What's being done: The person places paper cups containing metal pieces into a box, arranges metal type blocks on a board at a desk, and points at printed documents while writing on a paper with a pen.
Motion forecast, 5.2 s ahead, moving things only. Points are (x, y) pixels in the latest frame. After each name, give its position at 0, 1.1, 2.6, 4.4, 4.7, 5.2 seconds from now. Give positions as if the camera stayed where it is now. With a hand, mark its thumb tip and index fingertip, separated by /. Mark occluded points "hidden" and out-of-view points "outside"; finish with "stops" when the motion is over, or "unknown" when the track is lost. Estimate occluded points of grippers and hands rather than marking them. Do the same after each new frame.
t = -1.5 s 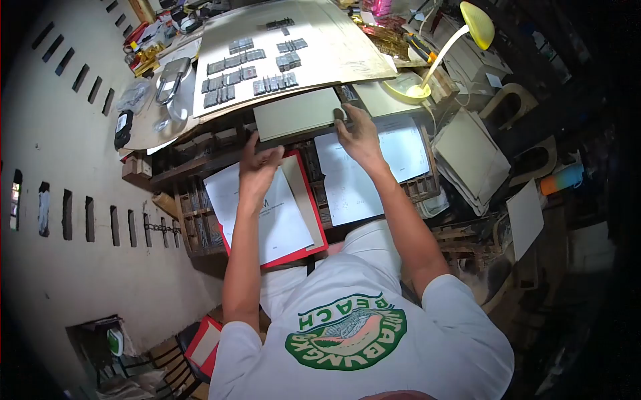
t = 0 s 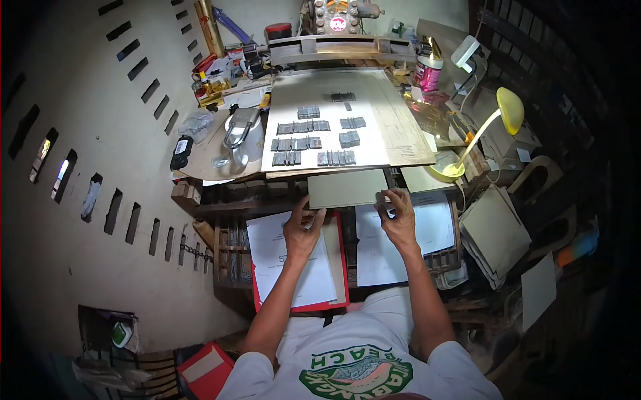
left hand: (324, 213)/(309, 198) (282, 271)/(280, 261) (313, 272)/(308, 258) (302, 277)/(291, 263) stops
right hand: (380, 206)/(384, 189) (395, 245)/(396, 239) (401, 244)/(402, 237) (396, 242)/(397, 236) (399, 243)/(399, 237) (404, 245)/(406, 239)

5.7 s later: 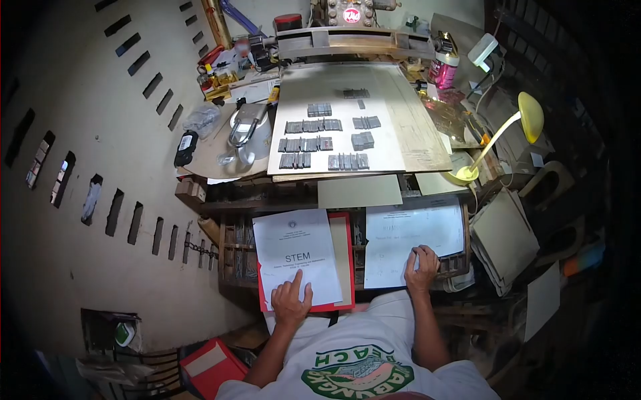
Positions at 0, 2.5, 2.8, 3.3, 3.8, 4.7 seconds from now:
small dark pen: hidden hidden (380, 237) (430, 253) (434, 254) hidden
left hand: (306, 285)/(298, 272) (240, 147)/(236, 130) (235, 256)/(232, 252) (261, 288)/(263, 287) (275, 289)/(275, 286) (275, 290)/(276, 288)

